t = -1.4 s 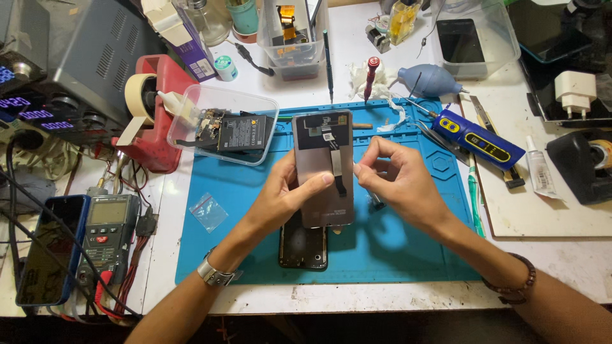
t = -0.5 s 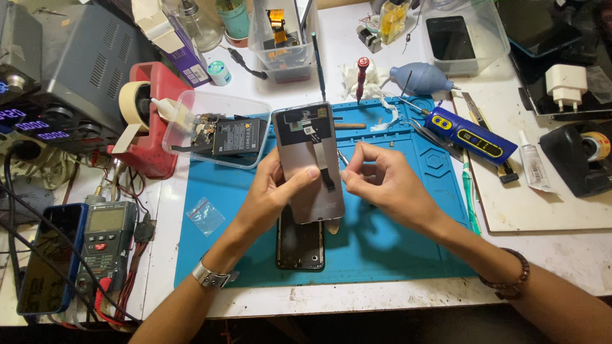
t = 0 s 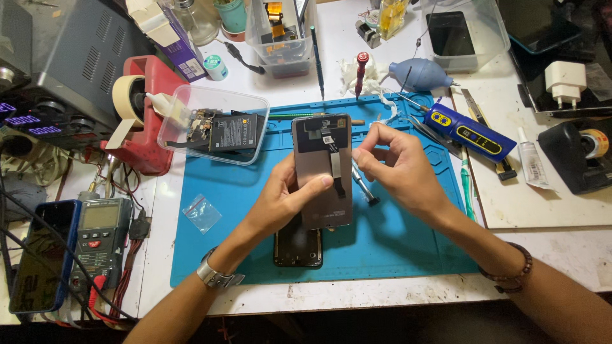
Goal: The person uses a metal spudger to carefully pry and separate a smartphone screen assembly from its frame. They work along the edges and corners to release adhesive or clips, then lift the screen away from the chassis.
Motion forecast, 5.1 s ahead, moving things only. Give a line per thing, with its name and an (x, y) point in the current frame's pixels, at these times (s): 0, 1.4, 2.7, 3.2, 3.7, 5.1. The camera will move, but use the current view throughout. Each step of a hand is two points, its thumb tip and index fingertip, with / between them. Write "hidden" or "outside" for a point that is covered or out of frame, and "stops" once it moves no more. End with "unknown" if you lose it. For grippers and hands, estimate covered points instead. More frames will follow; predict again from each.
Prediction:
smartphone screen assembly with flex cable: (323, 171) (306, 156) (304, 154) (300, 151) (298, 150) (295, 144)
left hand: (334, 180)/(334, 158) (312, 163)/(309, 141) (312, 160)/(308, 142) (307, 157)/(302, 136) (310, 158)/(306, 139) (306, 150)/(303, 133)
right hand: (353, 156)/(357, 163) (344, 159)/(336, 167) (341, 166)/(341, 178) (350, 152)/(351, 176) (347, 168)/(342, 169) (341, 175)/(345, 179)

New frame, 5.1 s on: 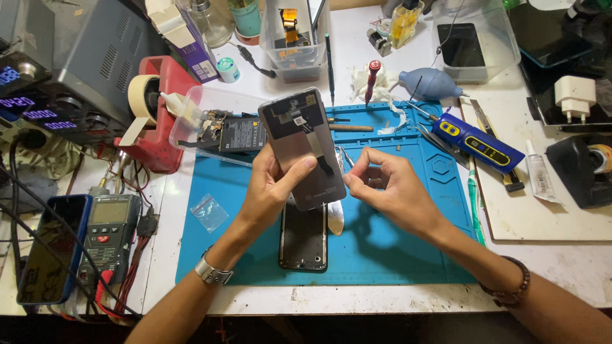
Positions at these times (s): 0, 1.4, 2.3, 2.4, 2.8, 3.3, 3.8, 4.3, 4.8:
smartphone screen assembly with flex cable: (303, 150) (291, 144) (300, 151) (303, 152) (312, 158) (299, 148) (293, 146) (294, 149) (305, 157)
left hand: (314, 156)/(312, 139) (296, 149)/(291, 129) (310, 161)/(308, 143) (313, 163)/(311, 145) (324, 167)/(322, 150) (307, 152)/(300, 135) (298, 149)/(291, 131) (301, 148)/(296, 135) (311, 157)/(306, 140)
right hand: (346, 182)/(350, 186) (355, 158)/(346, 144) (345, 185)/(340, 185) (346, 182)/(342, 184) (351, 184)/(355, 187) (360, 155)/(364, 188) (345, 172)/(336, 181) (339, 185)/(336, 187) (345, 174)/(346, 189)

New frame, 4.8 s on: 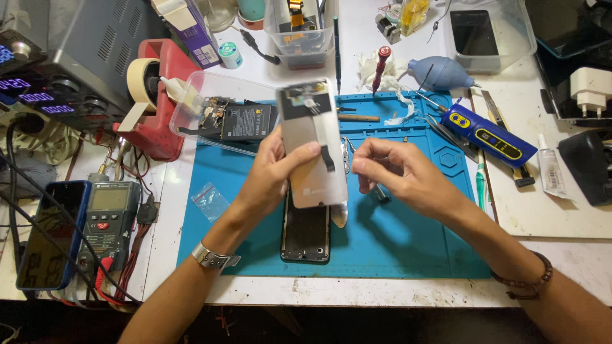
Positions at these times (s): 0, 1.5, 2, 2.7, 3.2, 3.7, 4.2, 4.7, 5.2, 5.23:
smartphone screen assembly with flex cable: (313, 144) (317, 137) (316, 139) (319, 185) (322, 184) (328, 184) (327, 184) (325, 187) stops
left hand: (319, 144)/(314, 126) (296, 121)/(296, 118) (298, 123)/(297, 122) (324, 155)/(327, 154) (328, 159)/(331, 157) (336, 166)/(341, 158) (326, 158)/(329, 153) (326, 158)/(329, 152) (327, 161)/(328, 156) (327, 162)/(328, 158)
right hand: (353, 162)/(355, 178) (381, 127)/(377, 145) (398, 116)/(391, 139) (357, 180)/(347, 179) (358, 179)/(349, 179) (356, 186)/(361, 184) (362, 175)/(364, 176) (366, 157)/(367, 187) (355, 182)/(351, 184) (356, 182)/(352, 185)

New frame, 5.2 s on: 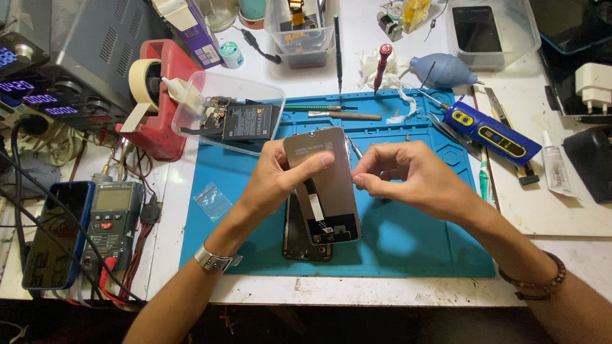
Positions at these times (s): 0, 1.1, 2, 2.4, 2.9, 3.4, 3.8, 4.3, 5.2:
smartphone screen assembly with flex cable: (322, 186) (331, 184) (322, 184) (321, 181) (327, 180) (329, 178) (328, 180) (316, 170) (323, 156)
left hand: (328, 161)/(329, 157) (331, 157)/(331, 154) (322, 151)/(327, 147) (325, 152)/(325, 148) (331, 161)/(334, 154) (327, 154)/(330, 147) (327, 154)/(328, 149) (316, 137)/(317, 135) (340, 158)/(339, 145)
right hand: (357, 181)/(354, 184) (370, 175)/(370, 177) (364, 169)/(351, 156) (357, 183)/(349, 184) (355, 187)/(362, 185) (365, 177)/(368, 178) (368, 172)/(368, 178) (368, 153)/(372, 181) (359, 160)/(355, 163)

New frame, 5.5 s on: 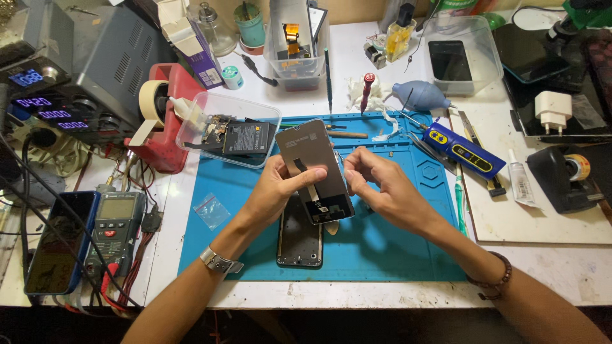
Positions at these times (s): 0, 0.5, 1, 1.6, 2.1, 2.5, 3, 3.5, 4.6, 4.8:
smartphone screen assembly with flex cable: (316, 171) (308, 164) (310, 165) (296, 152) (296, 154) (299, 158) (302, 159) (308, 166) (290, 152) (292, 154)
left hand: (329, 171)/(330, 158) (319, 161)/(310, 145) (321, 162)/(310, 143) (306, 150)/(294, 134) (306, 150)/(296, 131) (309, 155)/(299, 135) (315, 158)/(304, 137) (320, 171)/(314, 151) (300, 148)/(286, 127) (300, 150)/(288, 128)
right hand: (348, 173)/(343, 180) (351, 176)/(347, 187) (357, 163)/(352, 171) (341, 185)/(340, 177) (344, 178)/(363, 161) (345, 165)/(354, 167) (346, 172)/(340, 168) (341, 182)/(335, 178) (364, 170)/(369, 197) (349, 165)/(343, 173)

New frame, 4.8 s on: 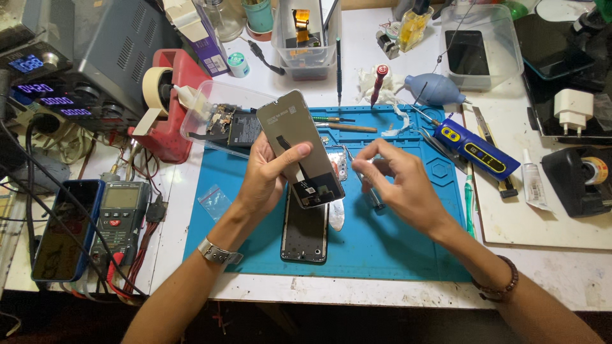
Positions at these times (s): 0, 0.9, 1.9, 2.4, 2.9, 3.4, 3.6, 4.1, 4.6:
smartphone screen assembly with flex cable: (300, 150) (311, 161) (305, 155) (310, 158) (318, 178) (228, 118) (230, 125) (242, 124) (242, 124)
black smartphone chassis frame: (305, 220) (305, 220) (305, 220) (305, 220) (305, 220) (305, 220) (305, 220) (305, 220) (322, 201)
left hand: (309, 146)/(296, 122) (325, 165)/(317, 140) (313, 144)/(305, 126) (321, 152)/(313, 126) (332, 172)/(320, 144) (222, 115)/(216, 108) (225, 119)/(223, 112) (255, 162)/(231, 123) (340, 215)/(310, 178)
right hand: (358, 163)/(352, 172) (349, 191)/(348, 190) (366, 153)/(352, 164) (353, 169)/(351, 154) (363, 156)/(360, 142) (357, 159)/(354, 151) (359, 158)/(356, 150) (360, 155)/(354, 153) (345, 175)/(344, 158)

